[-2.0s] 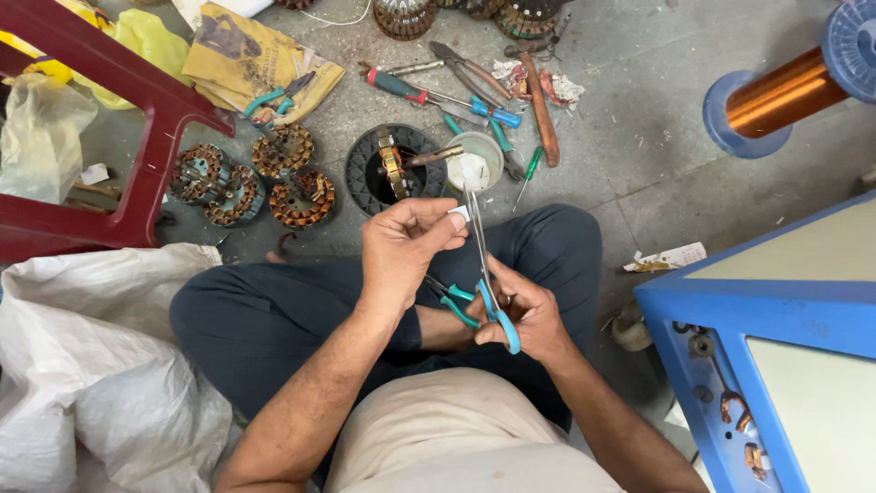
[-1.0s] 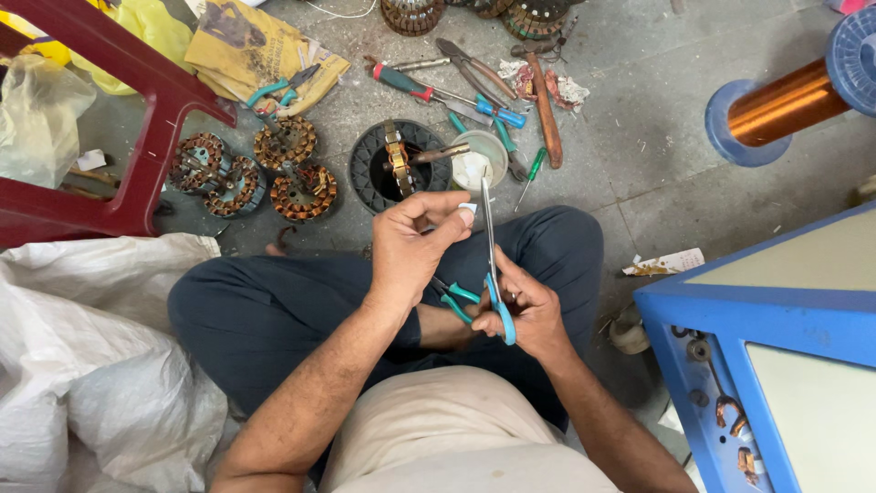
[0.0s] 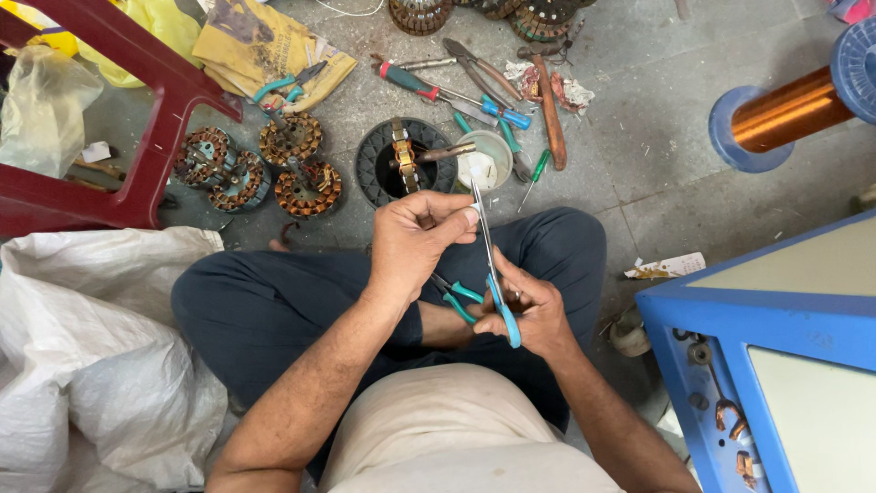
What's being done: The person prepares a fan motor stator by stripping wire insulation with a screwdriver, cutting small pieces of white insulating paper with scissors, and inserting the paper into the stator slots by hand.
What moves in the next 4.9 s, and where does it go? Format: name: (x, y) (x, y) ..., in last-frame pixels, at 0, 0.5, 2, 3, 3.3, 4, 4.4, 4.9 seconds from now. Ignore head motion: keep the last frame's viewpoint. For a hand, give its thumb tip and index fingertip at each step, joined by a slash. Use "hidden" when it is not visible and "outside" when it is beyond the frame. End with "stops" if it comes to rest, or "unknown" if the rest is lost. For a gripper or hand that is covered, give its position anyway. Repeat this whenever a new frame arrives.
scissors with blue handles: (491, 273) (604, 172) (590, 177) stops
small white insulating paper piece: (475, 210) (441, 225) (450, 258) (445, 256) (452, 262) (447, 264) (448, 260) (437, 185)
left hand: (471, 213)/(472, 202) (436, 231)/(436, 218) (444, 264)/(446, 252) (448, 267)/(446, 257) (445, 270)/(446, 259) (443, 271)/(445, 259) (444, 263)/(444, 254) (420, 193)/(420, 175)
right hand: (477, 332)/(491, 253) (573, 185)/(605, 145) (460, 262)/(459, 248) (457, 263)/(451, 244) (460, 263)/(462, 254) (459, 273)/(454, 257) (457, 264)/(456, 253) (446, 197)/(440, 179)

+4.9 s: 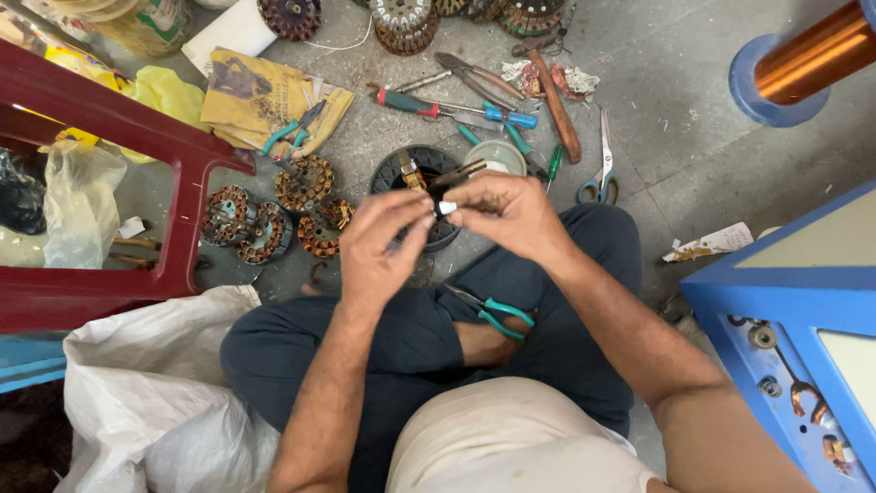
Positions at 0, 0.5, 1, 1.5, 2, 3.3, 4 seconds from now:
small white insulating paper piece: (446, 207) (421, 195) (423, 200) (424, 198) (423, 198) (425, 197) hidden
fan motor stator with shaft: (413, 177) (414, 206) (415, 209) (419, 204) (417, 204) (416, 195) (408, 199)
left hand: (430, 220)/(427, 203) (404, 205)/(408, 171) (410, 209)/(410, 176) (412, 211)/(411, 171) (414, 216)/(409, 172) (410, 210)/(390, 164) (405, 212)/(403, 200)
right hand: (457, 217)/(449, 200) (433, 197)/(419, 188) (432, 198)/(420, 193) (432, 199)/(424, 189) (430, 200)/(421, 189) (438, 196)/(432, 188) (426, 204)/(423, 200)

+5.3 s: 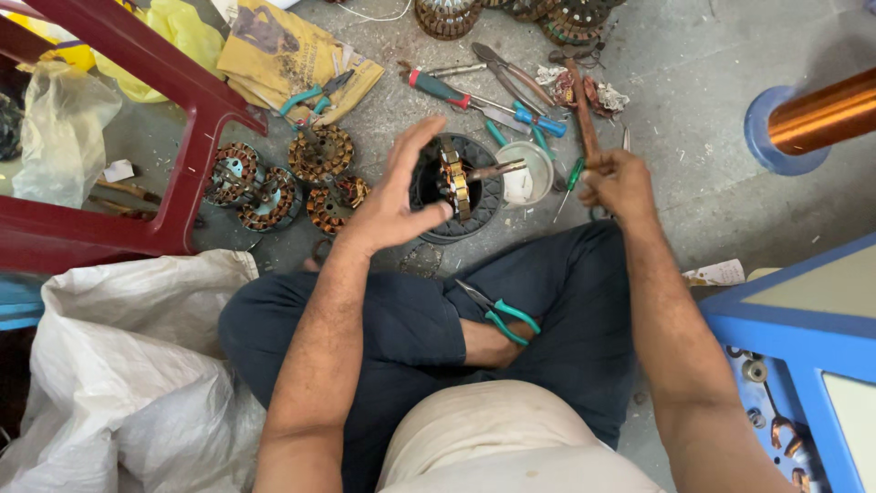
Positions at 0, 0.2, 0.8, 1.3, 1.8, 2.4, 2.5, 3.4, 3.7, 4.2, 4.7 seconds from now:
small green screwdriver: (572, 181) (572, 181) (560, 179) (598, 165) (486, 214) (474, 213) (473, 212) (508, 202) (518, 214) (527, 229) (534, 181)
left hand: (444, 212)/(435, 126) (467, 231)/(443, 128) (461, 238)/(443, 139) (448, 221)/(446, 140) (456, 214)/(449, 139) (462, 214)/(453, 141) (462, 215)/(453, 141) (443, 212)/(440, 155) stops
right hand: (586, 176)/(588, 164) (568, 205)/(575, 193) (557, 205)/(571, 197) (575, 179)/(594, 162) (485, 203)/(507, 188) (476, 199)/(501, 187) (475, 198)/(499, 187) (495, 199)/(514, 179) (483, 207)/(502, 196) (474, 216)/(493, 208) (476, 193)/(499, 177)

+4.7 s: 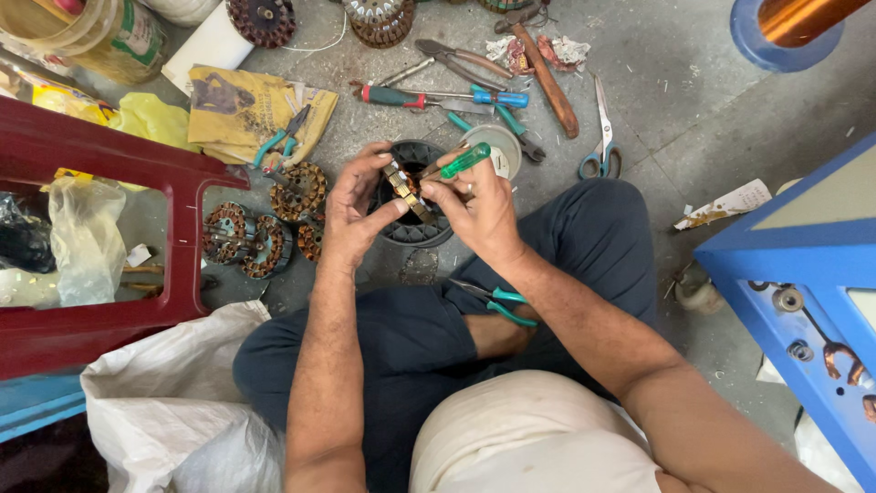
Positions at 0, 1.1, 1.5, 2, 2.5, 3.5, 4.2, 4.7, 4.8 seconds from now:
small green screwdriver: (454, 166) (448, 114) (385, 72) (359, 87) (349, 76) (349, 76) (386, 88) (344, 76) (340, 72)
left hand: (407, 209)/(390, 163) (431, 209)/(383, 142) (434, 209)/(388, 178) (432, 213)/(391, 182) stops
right hand: (431, 186)/(448, 164) (429, 156)/(438, 124) (408, 150)/(374, 81) (391, 160)/(358, 108) (393, 154)/(355, 110) (394, 152)/(359, 116) (405, 165)/(395, 122) (399, 160)/(377, 127) (398, 161)/(376, 127)

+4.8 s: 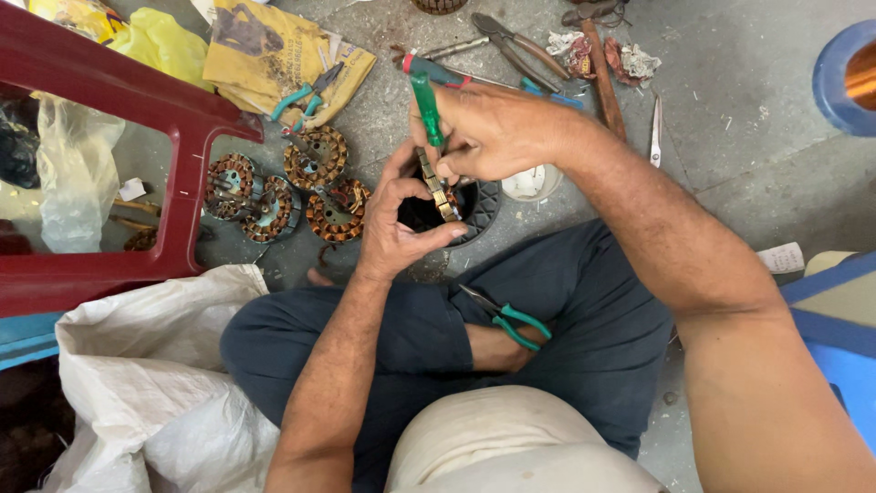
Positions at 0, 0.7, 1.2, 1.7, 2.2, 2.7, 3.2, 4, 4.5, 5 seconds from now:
fan motor stator with shaft: (439, 189) (441, 184) (436, 185) (438, 181) (442, 181) (444, 185) (443, 187) (449, 168) stops
small green screwdriver: (430, 120) (454, 115) (495, 183) (496, 182) (565, 128) (629, 143) (637, 161) stops
small white insulating paper piece: hidden hidden hidden hidden hidden hidden hidden hidden (515, 258) (484, 295)
left hand: (465, 232)/(432, 194) (469, 232)/(432, 193) (464, 231)/(431, 193) (464, 222)/(433, 192) (465, 218)/(427, 180) (469, 234)/(430, 141) (474, 247)/(434, 142) (394, 204)/(373, 168) (489, 295)/(482, 268) (476, 295)/(476, 281)
right hand: (443, 176)/(428, 136) (453, 174)/(447, 129) (461, 199)/(474, 180) (460, 192)/(476, 179) (527, 153)/(548, 121) (630, 161)/(637, 141) (517, 170)/(511, 167) (510, 162)/(526, 144) (525, 262)/(525, 240) (517, 320)/(519, 305)

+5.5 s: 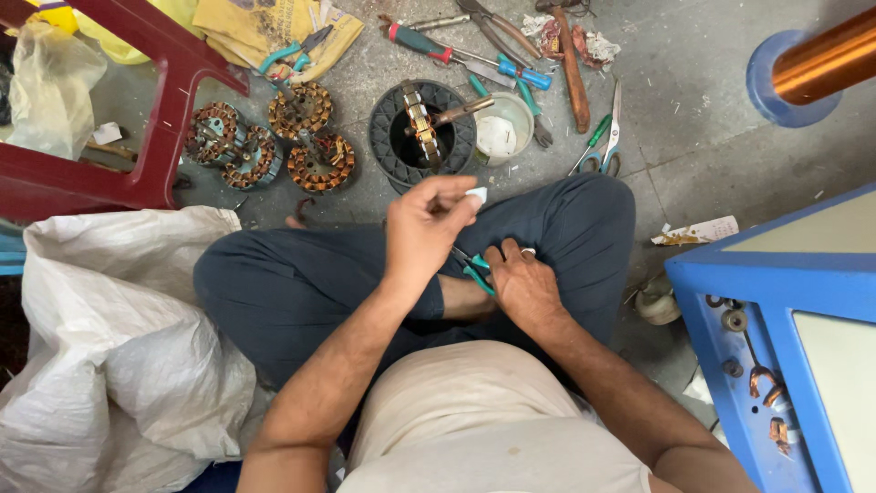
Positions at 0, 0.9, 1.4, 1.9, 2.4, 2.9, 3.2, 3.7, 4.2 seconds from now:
scissors with blue handles: (612, 137) (612, 137) (609, 126) (621, 129) (617, 135) (660, 127) (544, 212) (538, 211) (547, 206)
small white insulating paper piece: (476, 196) hidden hidden hidden hidden (549, 109) (541, 129) stops
left hand: (477, 198)/(473, 180) (511, 89)/(510, 85) (512, 107)/(516, 92) (494, 93)/(505, 88) (512, 87)/(528, 79) (546, 110)/(546, 90) (537, 131)/(536, 113) stops
right hand: (491, 278)/(494, 259) (612, 164)/(627, 154) (592, 166)/(607, 152) (605, 169)/(624, 150) (603, 170)/(632, 148) (622, 177)/(648, 130) (531, 276)/(538, 197) (519, 277)/(539, 203) (529, 271)/(550, 197)

